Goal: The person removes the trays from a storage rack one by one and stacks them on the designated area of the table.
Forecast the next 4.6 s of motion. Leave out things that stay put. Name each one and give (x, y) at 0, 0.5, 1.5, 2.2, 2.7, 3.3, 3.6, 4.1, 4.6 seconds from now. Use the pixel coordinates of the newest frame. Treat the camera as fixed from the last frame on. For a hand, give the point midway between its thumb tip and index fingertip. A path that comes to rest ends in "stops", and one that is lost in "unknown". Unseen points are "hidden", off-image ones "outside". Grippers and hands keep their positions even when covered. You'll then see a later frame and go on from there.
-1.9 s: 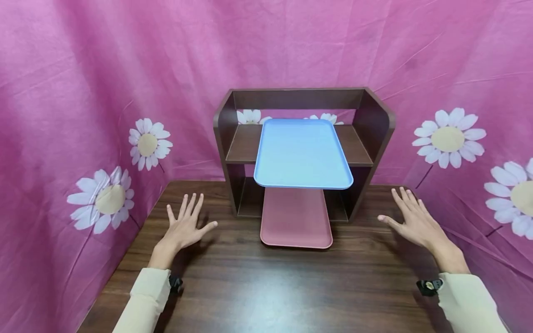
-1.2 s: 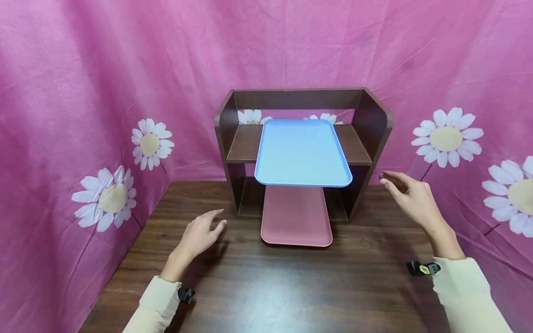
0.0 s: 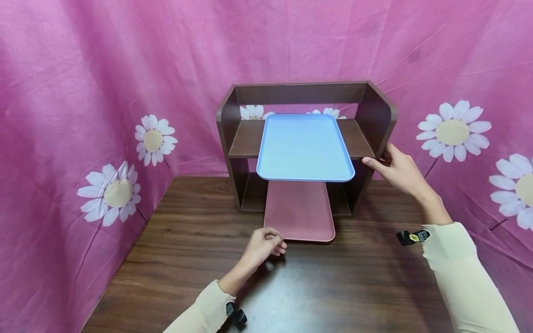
left hand: (288, 241) (296, 248) (291, 234) (285, 231) (280, 230) (271, 229) (270, 225) (265, 219) (257, 215)

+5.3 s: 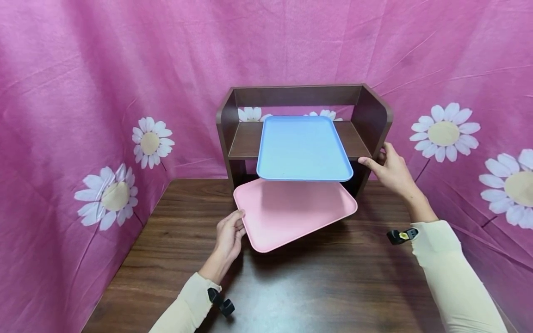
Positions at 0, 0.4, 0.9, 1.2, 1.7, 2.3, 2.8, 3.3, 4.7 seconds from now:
pink plastic tray: (295, 206) (296, 210) (298, 216) (298, 220) (299, 228) (302, 244) (301, 252) stops
left hand: (249, 215) (245, 215) (242, 218) (242, 220) (245, 228) (250, 238) (253, 242) (253, 243) (253, 247)

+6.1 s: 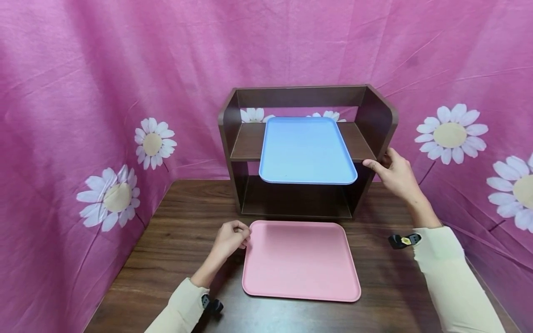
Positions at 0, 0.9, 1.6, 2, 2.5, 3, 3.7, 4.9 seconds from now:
left hand: (254, 235) (268, 216) (285, 198) (293, 188) (299, 180) (301, 176) (295, 176) (273, 173)

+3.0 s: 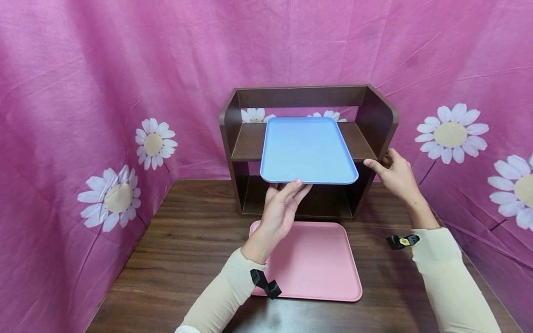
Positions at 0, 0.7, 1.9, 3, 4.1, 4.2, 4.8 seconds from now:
blue plastic tray: (306, 148) (304, 148) (302, 151) (300, 155) (298, 163) (298, 164) (306, 180)
left hand: (302, 175) (296, 175) (274, 173) (256, 172) (240, 174) (239, 174) (236, 182)

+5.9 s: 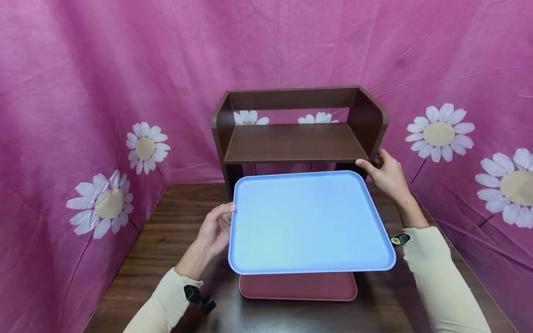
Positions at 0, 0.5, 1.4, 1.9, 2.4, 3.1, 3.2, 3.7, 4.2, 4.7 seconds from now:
blue plastic tray: (306, 219) (307, 234) (303, 248) (298, 251) (296, 252) (296, 255) stops
left hand: (236, 211) (240, 220) (244, 233) (244, 237) (246, 241) (248, 245) (249, 245) (251, 241) (252, 243) (251, 247)

